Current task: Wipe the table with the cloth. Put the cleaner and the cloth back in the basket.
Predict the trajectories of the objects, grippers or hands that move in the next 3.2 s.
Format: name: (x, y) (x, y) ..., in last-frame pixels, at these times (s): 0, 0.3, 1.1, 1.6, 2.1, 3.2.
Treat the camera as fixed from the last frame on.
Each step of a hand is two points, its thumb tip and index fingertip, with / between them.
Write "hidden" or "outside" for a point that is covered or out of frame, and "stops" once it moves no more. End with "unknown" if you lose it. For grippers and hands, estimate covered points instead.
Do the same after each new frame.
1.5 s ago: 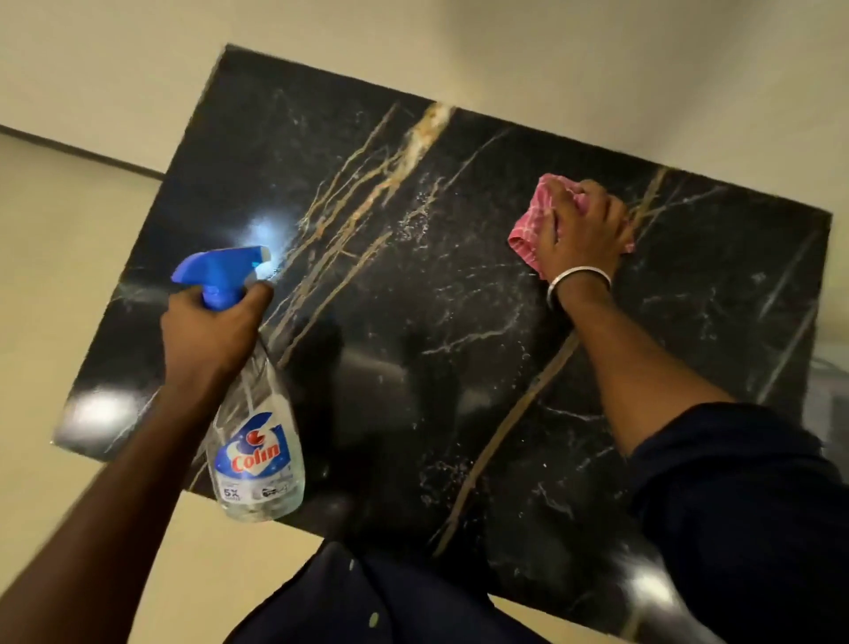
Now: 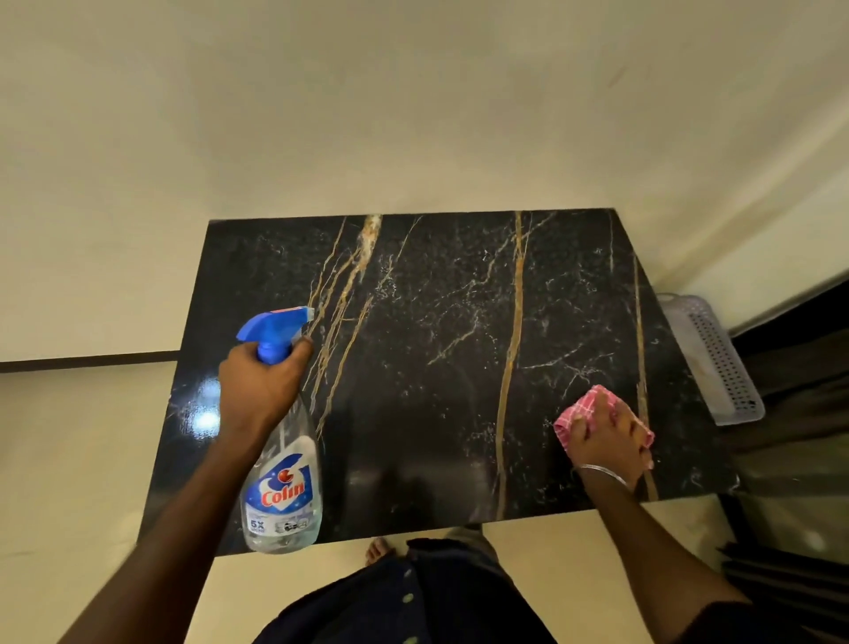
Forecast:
Colin spray bottle with blue trigger: (280, 436) (294, 447) (377, 389) (641, 260) (787, 281) (702, 331)
pink checked cloth: (597, 422) (476, 424) (467, 407) (654, 257) (757, 325) (703, 362)
left hand: (303, 339)/(294, 350) (319, 348)/(309, 357) (402, 301)/(391, 307) (678, 186)/(635, 209) (823, 258)/(798, 263) (717, 337)/(705, 330)
right hand: (582, 424)/(604, 402) (456, 439)/(461, 407) (472, 397)/(481, 380) (673, 263)/(674, 255) (767, 332)/(774, 323) (720, 369)/(727, 365)

